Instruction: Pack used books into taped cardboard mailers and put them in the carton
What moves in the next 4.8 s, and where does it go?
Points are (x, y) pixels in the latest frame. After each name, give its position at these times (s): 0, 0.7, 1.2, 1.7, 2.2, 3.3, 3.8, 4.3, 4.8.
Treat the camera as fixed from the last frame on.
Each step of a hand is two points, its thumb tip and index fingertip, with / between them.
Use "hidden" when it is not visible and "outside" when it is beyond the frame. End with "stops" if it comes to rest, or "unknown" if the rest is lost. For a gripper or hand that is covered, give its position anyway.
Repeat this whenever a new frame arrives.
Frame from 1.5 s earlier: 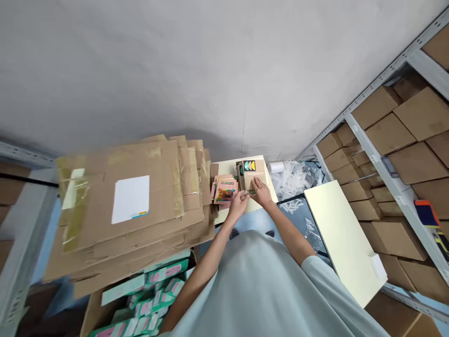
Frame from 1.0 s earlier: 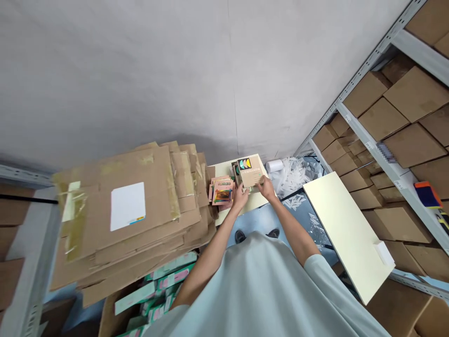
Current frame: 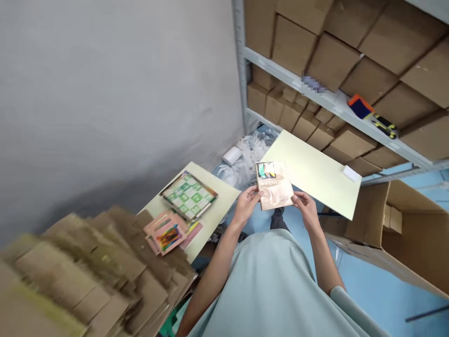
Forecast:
tan book with colorful cover logo: (274, 184) (323, 157) (323, 142) (322, 130) (321, 132) (335, 137) (329, 129) (336, 135) (333, 138)
left hand: (264, 192)/(263, 187) (325, 154)/(316, 154) (324, 136)/(317, 137) (324, 133)/(325, 130) (324, 121)/(318, 130) (340, 127)/(331, 134) (332, 126)/(324, 130) (338, 140)/(339, 135) (338, 123)/(330, 134)
right hand: (293, 195)/(292, 194) (344, 160)/(339, 165) (344, 143)/(340, 145) (333, 124)/(326, 131) (337, 125)/(330, 130) (354, 130)/(342, 135) (343, 132)/(340, 130) (348, 129)/(341, 133) (346, 129)/(337, 132)

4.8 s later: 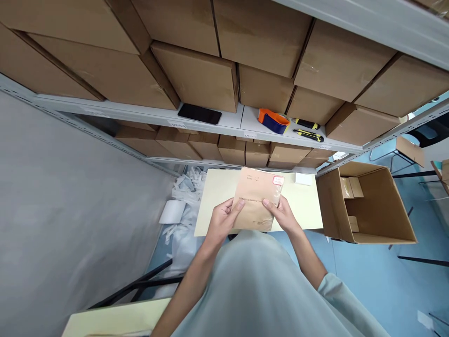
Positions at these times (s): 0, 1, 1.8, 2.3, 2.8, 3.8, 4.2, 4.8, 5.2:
tan book with colorful cover logo: (257, 198) (252, 200) (231, 218) (229, 200) (216, 191) stops
left hand: (246, 201)/(250, 201) (233, 202)/(228, 190) (219, 211)/(219, 206) (216, 207)/(216, 201) (206, 202)/(210, 192) (186, 213)/(189, 209) (186, 223)/(189, 220) (193, 242)/(193, 239) (195, 238)/(195, 238)
right hand: (263, 200)/(258, 192) (263, 198)/(256, 195) (247, 216)/(239, 211) (234, 200)/(238, 196) (217, 190)/(219, 186) (172, 123)/(170, 105) (179, 194)/(179, 186) (182, 222)/(185, 220) (191, 223)/(190, 219)

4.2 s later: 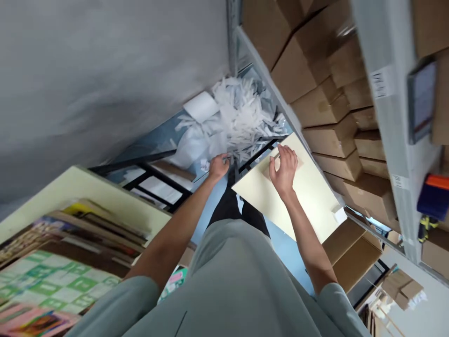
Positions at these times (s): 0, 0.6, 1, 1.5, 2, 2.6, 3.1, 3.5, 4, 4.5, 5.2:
white foam wrapping sheet: (194, 148) (194, 148) (194, 148) (191, 143) (194, 140) (205, 137) (233, 159) (257, 186) (330, 239) (415, 288) (362, 274)
left hand: (228, 160)/(229, 155) (209, 167)/(209, 163) (207, 157)/(206, 157) (211, 150)/(214, 152) (205, 149)/(204, 149) unknown
right hand: (273, 158)/(275, 144) (220, 149)/(222, 147) (216, 144)/(216, 138) (216, 141)/(215, 139) (215, 145)/(213, 141) (229, 140)/(231, 127) (252, 166)/(263, 144) (278, 187)/(278, 184) outside/(351, 273) outside/(436, 300) outside/(400, 325)

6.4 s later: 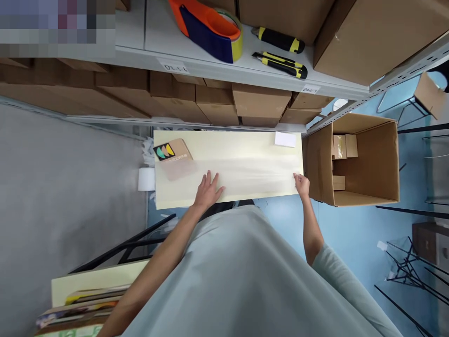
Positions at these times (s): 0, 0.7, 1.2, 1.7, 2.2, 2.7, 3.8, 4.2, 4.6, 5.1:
tan book with colorful cover logo: (175, 159) (175, 159) (175, 161) (175, 157) (179, 139) (258, 172) (276, 173) (276, 173) (275, 173) (260, 175)
white foam wrapping sheet: (228, 180) (227, 182) (223, 180) (223, 180) (223, 180) (223, 180) (225, 176) (228, 178) (225, 177) (214, 179)
left hand: (223, 187)/(217, 174) (218, 190)/(218, 182) (154, 168)/(155, 162) (163, 149)/(165, 149) (160, 132)/(161, 128) (249, 165)/(245, 166) (270, 172)/(268, 169) (272, 179)/(268, 173) (277, 177)/(275, 174) (251, 170)/(250, 175)
right hand: (294, 173)/(296, 183) (220, 184)/(219, 176) (186, 186)/(185, 177) (186, 189)/(187, 180) (235, 190)/(231, 179) (275, 179)/(270, 177) (287, 175)/(287, 174) (290, 174)/(287, 175) (284, 174)/(283, 175) (258, 179)/(254, 180)

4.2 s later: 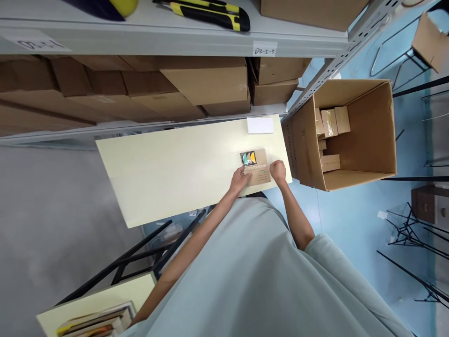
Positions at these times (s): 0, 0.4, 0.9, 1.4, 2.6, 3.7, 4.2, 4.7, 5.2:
tan book with colorful cover logo: (255, 167) (251, 168) (232, 174) (232, 171) (238, 174) (232, 173) stops
white foam wrapping sheet: (200, 182) (190, 183) (179, 186) (179, 185) (174, 189) (173, 186) (156, 203) (156, 203) (177, 186)
slim yellow and black utility knife: (207, 12) (207, 12) (207, 12) (207, 12) (207, 12) (207, 12) (207, 12) (206, 30) (252, 163)
left hand: (252, 174)/(248, 168) (254, 173)/(253, 169) (223, 169)/(224, 175) (218, 170)/(217, 174) (232, 183)/(225, 178) (222, 190)/(224, 187) (193, 105)/(193, 92) (191, 97)/(192, 85) (221, 179)/(221, 179)
right hand: (274, 165)/(271, 166) (262, 167)/(262, 168) (231, 178)/(228, 180) (246, 172)/(245, 170) (227, 163)/(223, 163) (218, 159)/(212, 156) (199, 70)/(195, 49) (223, 54)/(210, 25) (250, 168)/(252, 164)

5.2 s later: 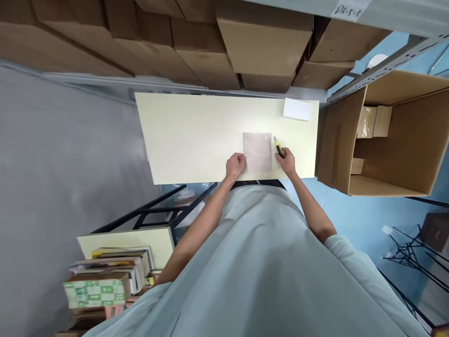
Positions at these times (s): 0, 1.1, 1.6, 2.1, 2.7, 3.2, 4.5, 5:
white foam wrapping sheet: (205, 154) (193, 155) (185, 148) (185, 148) (185, 147) (186, 147) (177, 168) (177, 168)
slim yellow and black utility knife: (279, 149) (244, 140) (241, 138) (240, 140) (240, 152) (243, 166) (278, 125) outside
left hand: (244, 157)/(245, 157) (238, 136)/(238, 141) (238, 134)/(237, 140) (238, 135)/(238, 138) (238, 136)/(239, 138) (239, 136)/(238, 139) (243, 109)/(250, 104) (276, 21)/outside
right hand: (276, 153)/(279, 149) (249, 147)/(249, 137) (246, 147)/(247, 136) (242, 148)/(244, 137) (241, 161)/(244, 149) (244, 176)/(245, 163) (279, 137)/(283, 118) outside

